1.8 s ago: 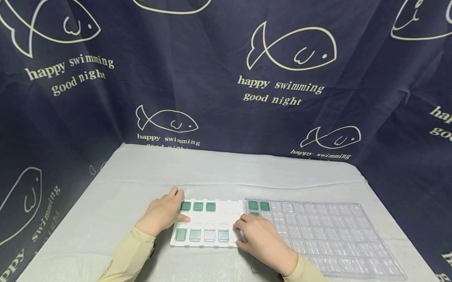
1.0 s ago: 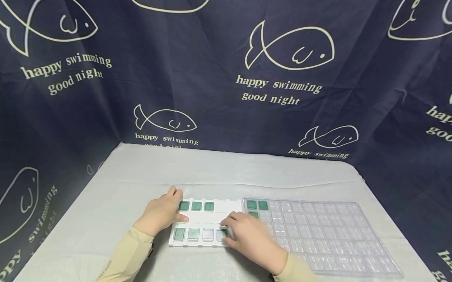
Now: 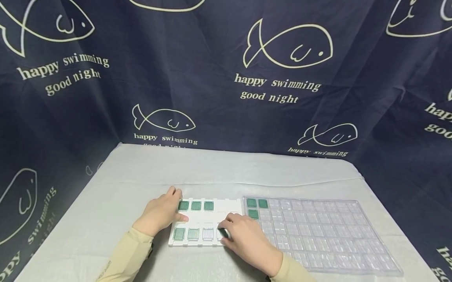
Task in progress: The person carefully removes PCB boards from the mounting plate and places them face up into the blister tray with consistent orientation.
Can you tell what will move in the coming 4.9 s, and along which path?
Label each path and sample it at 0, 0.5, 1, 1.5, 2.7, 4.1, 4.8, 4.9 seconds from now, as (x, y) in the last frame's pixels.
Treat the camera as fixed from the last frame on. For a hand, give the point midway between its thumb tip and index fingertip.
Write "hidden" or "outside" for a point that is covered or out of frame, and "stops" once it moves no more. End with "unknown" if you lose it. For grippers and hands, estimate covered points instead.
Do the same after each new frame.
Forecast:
small green PCB board: (223, 233) (226, 229) (227, 227) (232, 224) (260, 214) (262, 212) (267, 212) (266, 212)
right hand: (224, 235) (227, 231) (229, 231) (235, 225) (262, 219) (262, 216) (270, 216) (269, 216)

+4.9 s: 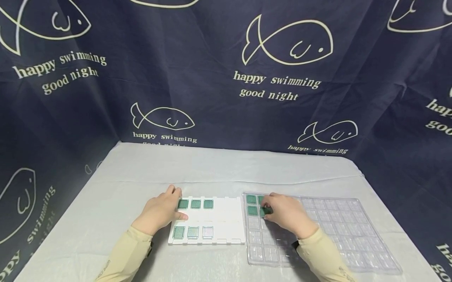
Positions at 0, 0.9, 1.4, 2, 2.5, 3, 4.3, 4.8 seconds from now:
right hand: (269, 215) (269, 212) (267, 210) (257, 208) (238, 215) (217, 230) (217, 239) (217, 238)

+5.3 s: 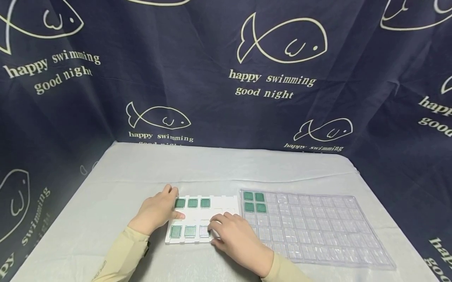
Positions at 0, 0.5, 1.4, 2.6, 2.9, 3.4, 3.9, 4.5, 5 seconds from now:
small green PCB board: (205, 231) (205, 231) (206, 228) (218, 225) (225, 219) (236, 208) (248, 209) (249, 218) (251, 220)
right hand: (213, 237) (211, 234) (210, 229) (223, 228) (231, 221) (243, 213) (253, 215) (254, 221) (251, 223)

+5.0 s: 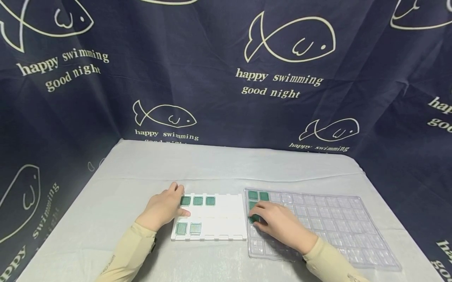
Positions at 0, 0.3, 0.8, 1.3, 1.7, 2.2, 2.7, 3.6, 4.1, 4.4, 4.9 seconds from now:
right hand: (256, 222) (257, 224) (258, 224) (259, 224) (258, 224) (254, 216) (229, 204) (213, 201) (212, 201) (213, 201) (218, 204)

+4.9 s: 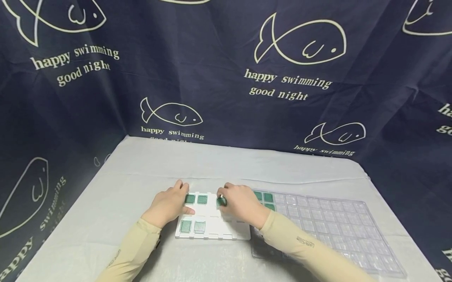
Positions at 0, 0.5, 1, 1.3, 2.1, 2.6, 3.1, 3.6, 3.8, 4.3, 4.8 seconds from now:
small green PCB board: (222, 201) (231, 204) (252, 208) (260, 210) (274, 217) (273, 218) (273, 218) (271, 219) (271, 219) hidden hidden
right hand: (223, 203) (235, 206) (254, 211) (263, 212) (277, 221) (275, 222) (275, 222) (273, 222) (271, 222) (259, 222) (241, 219)

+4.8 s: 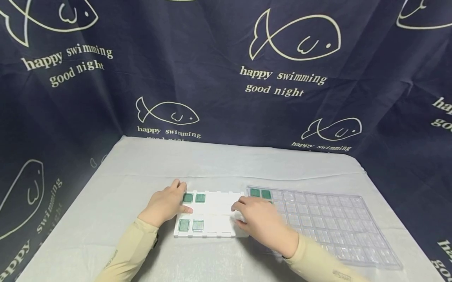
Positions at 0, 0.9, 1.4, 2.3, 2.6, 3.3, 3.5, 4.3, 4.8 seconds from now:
small green PCB board: (198, 225) (198, 225) (195, 225) (196, 224) (196, 224) (200, 223) (201, 223) (216, 220) (232, 220)
right hand: (239, 217) (204, 229) (203, 229) (203, 226) (203, 227) (207, 227) (207, 226) (222, 222) (238, 222)

